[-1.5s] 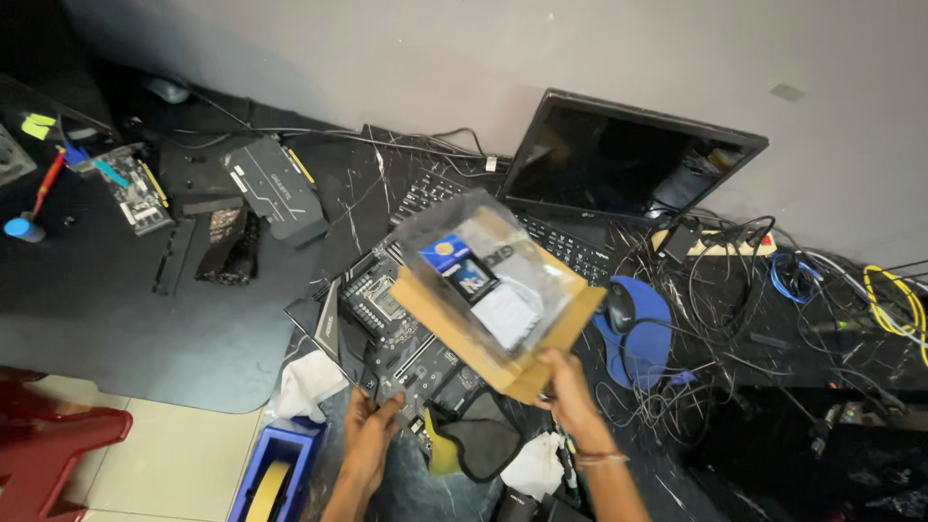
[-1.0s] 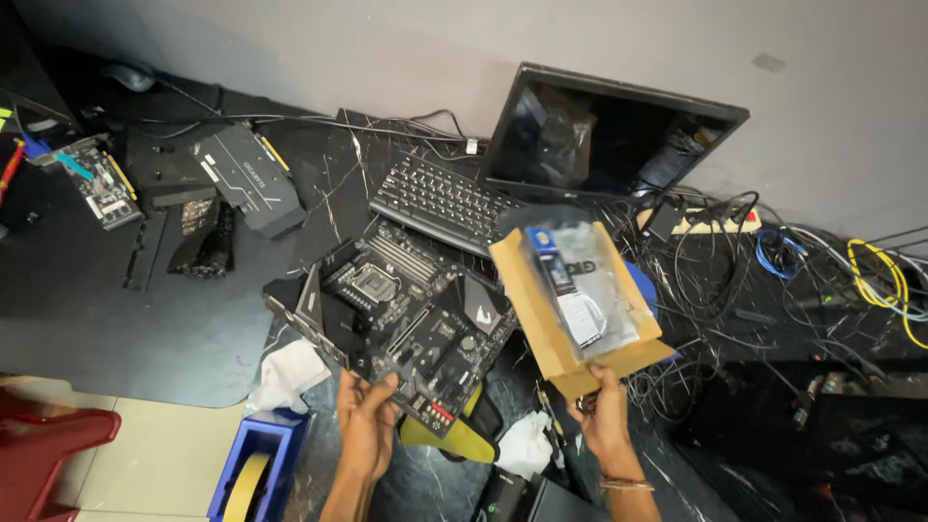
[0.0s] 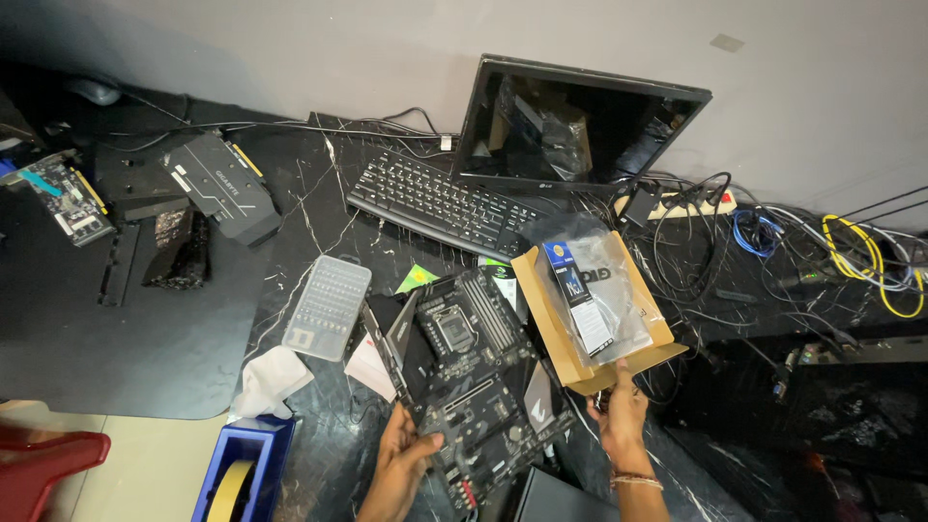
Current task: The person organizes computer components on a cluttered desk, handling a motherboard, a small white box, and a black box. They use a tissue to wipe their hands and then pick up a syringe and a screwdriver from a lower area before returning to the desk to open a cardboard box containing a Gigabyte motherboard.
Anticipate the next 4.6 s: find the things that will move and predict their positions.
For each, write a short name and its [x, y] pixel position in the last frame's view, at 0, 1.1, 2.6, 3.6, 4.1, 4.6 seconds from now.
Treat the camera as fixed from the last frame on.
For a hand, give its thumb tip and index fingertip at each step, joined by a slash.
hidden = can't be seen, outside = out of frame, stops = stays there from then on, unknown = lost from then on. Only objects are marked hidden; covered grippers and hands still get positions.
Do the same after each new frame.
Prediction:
black motherboard: [471, 384] [458, 393] outside [575, 487] stops
small white and green box: [389, 341] [389, 341] [389, 341] [389, 341] [389, 341] [418, 350]
bunch of black twist ties: [599, 402] [529, 347] outside [580, 498] [464, 411] [477, 416]
left hand: [442, 437]/[430, 388] [363, 382]/[374, 390] outside [515, 474]/[498, 464] [418, 422]/[392, 392] [427, 402]/[387, 324]
right hand: [620, 360]/[606, 379] [498, 347]/[527, 360] [634, 519]/outside [583, 452]/[580, 492] [457, 371]/[473, 403] [461, 371]/[463, 392]

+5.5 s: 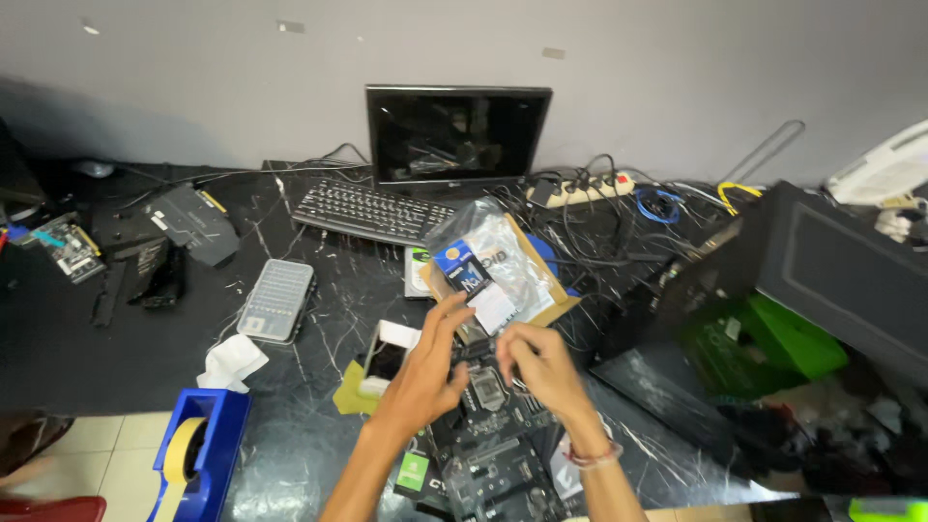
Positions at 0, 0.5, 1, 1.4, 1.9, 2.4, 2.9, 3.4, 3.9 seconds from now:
small white and green box: [392, 360] [400, 373] [391, 360] [382, 369] [372, 374] [354, 376] [311, 429] [304, 458] [311, 451]
bunch of black twist ties: [518, 381] [457, 382] [392, 352] hidden hidden hidden hidden hidden hidden
left hand: [456, 366]/[474, 314] [432, 372]/[424, 342] [383, 378]/[373, 347] [374, 372]/[345, 345] [371, 373]/[342, 346] [342, 385]/[316, 358] [269, 431]/[248, 416] [247, 451]/[247, 429] [258, 448]/[258, 422]
right hand: [511, 347]/[504, 363] [439, 343]/[446, 365] [384, 317]/[396, 342] [341, 345]/[351, 349] [324, 357]/[334, 339] [308, 373]/[343, 372] [312, 337]/[309, 344] [295, 391]/[291, 380] [328, 382]/[316, 353]

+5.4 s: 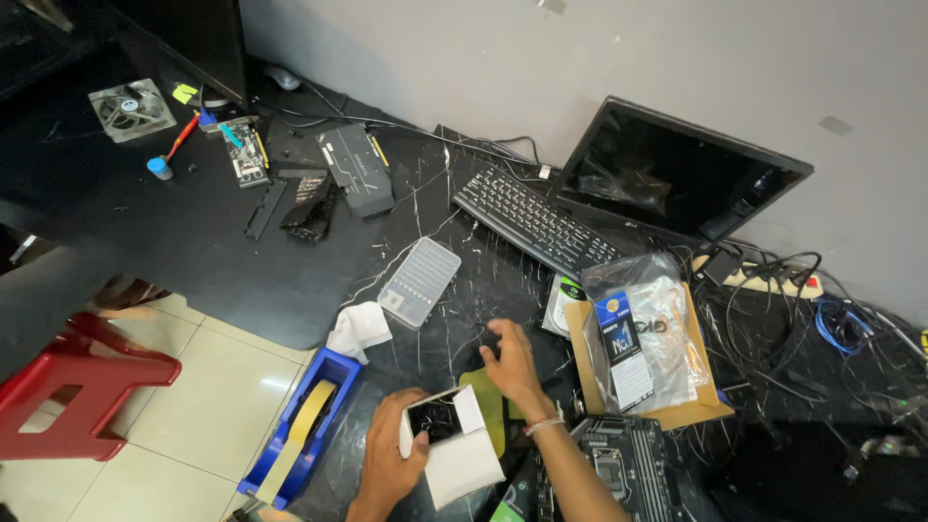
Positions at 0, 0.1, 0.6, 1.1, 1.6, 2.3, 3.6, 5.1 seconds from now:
small white and green box: [450, 438] [449, 434] [453, 398] [462, 403] [454, 397] [475, 348] [509, 319] [512, 312]
yellow and grey cloth: [490, 406] [490, 406] [490, 406] [490, 406] [490, 406] [509, 412] [553, 365] [553, 365]
left hand: [425, 432]/[426, 401] [423, 425]/[424, 396] [433, 387]/[429, 359] [461, 400]/[448, 361] [458, 401]/[434, 365] [491, 366]/[461, 315] [515, 330]/[495, 321] [430, 319]/[436, 306]
right hand: [482, 350]/[488, 326] [482, 346]/[488, 299] [507, 349]/[488, 344] [488, 384]/[473, 385] [460, 395]/[450, 393] [515, 399]/[509, 373] [541, 300]/[533, 284] [448, 359]/[445, 348]

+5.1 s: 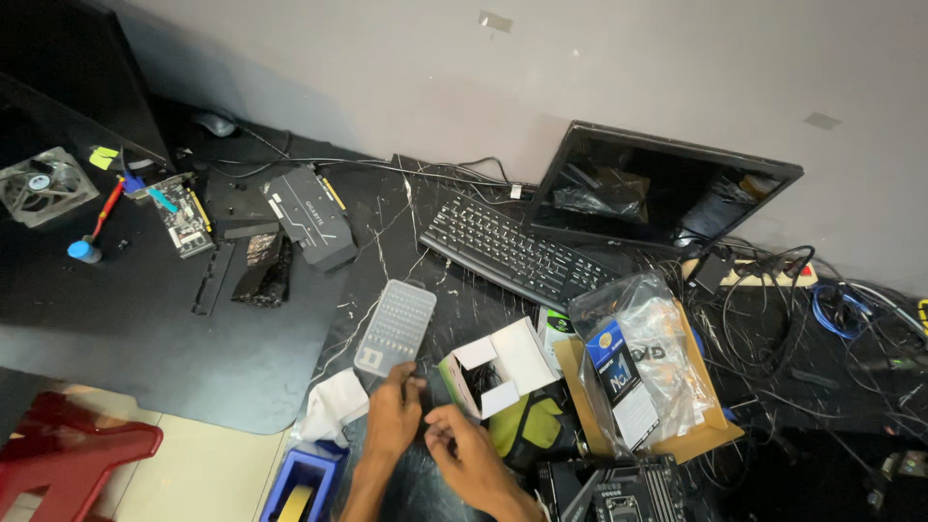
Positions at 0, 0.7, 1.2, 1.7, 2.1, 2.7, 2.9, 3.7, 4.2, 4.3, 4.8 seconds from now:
small white and green box: [496, 371] [509, 382] [475, 445] outside outside outside outside outside outside stops
left hand: [409, 384]/[414, 365] [474, 408]/[481, 353] [459, 503]/[427, 423] outside/[497, 508] outside outside outside outside outside outside outside
right hand: [432, 439]/[428, 424] [487, 437]/[520, 387] [482, 499]/[490, 416] outside/[542, 480] outside outside outside outside outside outside outside

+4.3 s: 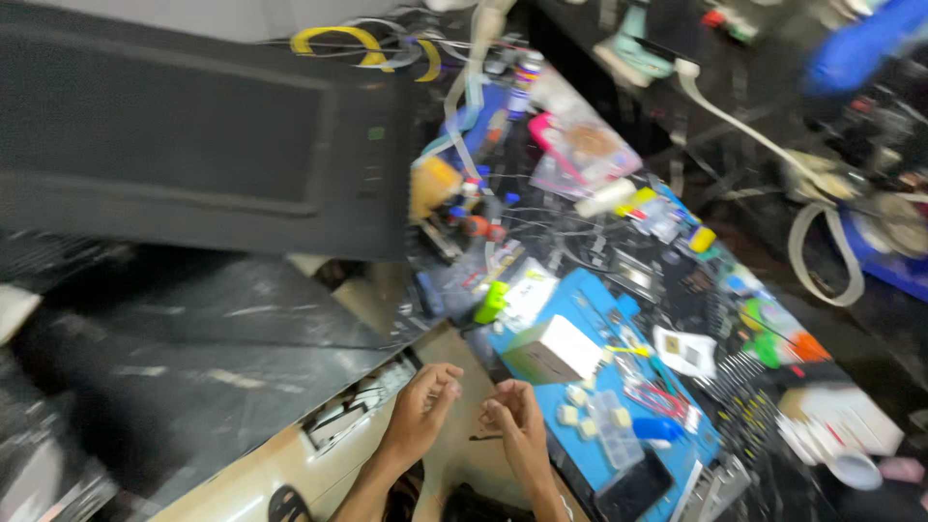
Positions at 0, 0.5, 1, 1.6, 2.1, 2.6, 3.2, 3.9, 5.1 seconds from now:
black motherboard: [36, 457] [36, 457] [36, 457] outside outside outside outside outside outside
left hand: [453, 385]/[461, 392] [35, 519]/[98, 502] outside outside outside outside outside outside outside
right hand: [494, 402]/[497, 392] [229, 463]/[226, 445] [67, 452]/[69, 430] [33, 454]/[65, 429] outside outside outside outside outside

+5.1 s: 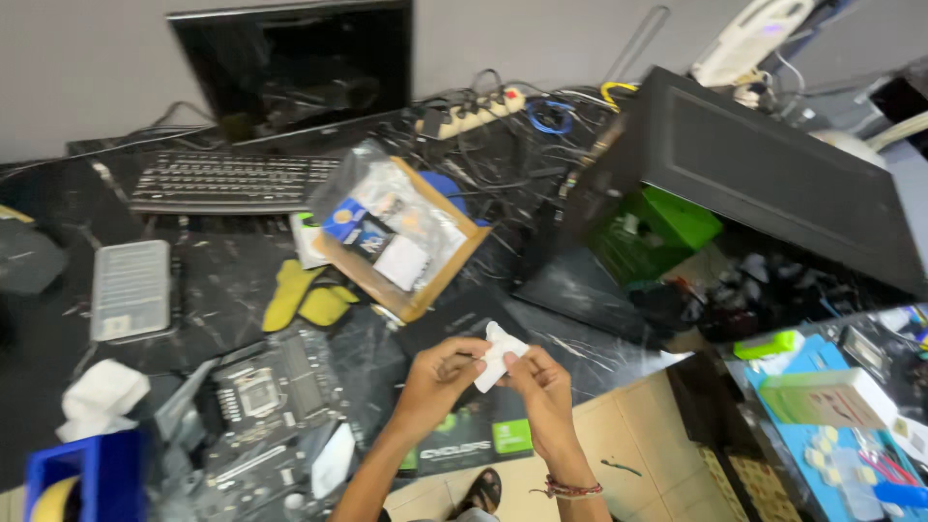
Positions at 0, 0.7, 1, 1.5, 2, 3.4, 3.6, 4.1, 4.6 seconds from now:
black Cyclops box: [461, 334] [461, 334] [461, 334] [461, 334] [461, 334] [461, 334] [461, 334] [461, 334] [461, 400]
crumpled white tissue: [497, 355] [677, 392] [717, 406] [775, 397] [751, 332] [722, 342] [722, 342] [722, 342] hidden
left hand: [485, 365]/[489, 350] [665, 385]/[653, 358] [697, 399]/[705, 391] [752, 404]/[755, 396] [772, 365]/[758, 342] [640, 420]/[639, 422] [585, 457]/[589, 452] [456, 403]/[436, 394] [438, 449]/[404, 415]
right hand: [508, 357]/[503, 358] [692, 396]/[682, 378] [718, 403]/[718, 400] [783, 396]/[796, 400] [762, 354]/[745, 348] [683, 414]/[675, 407] [627, 435]/[618, 433] [550, 367]/[540, 355] [516, 393]/[524, 392]

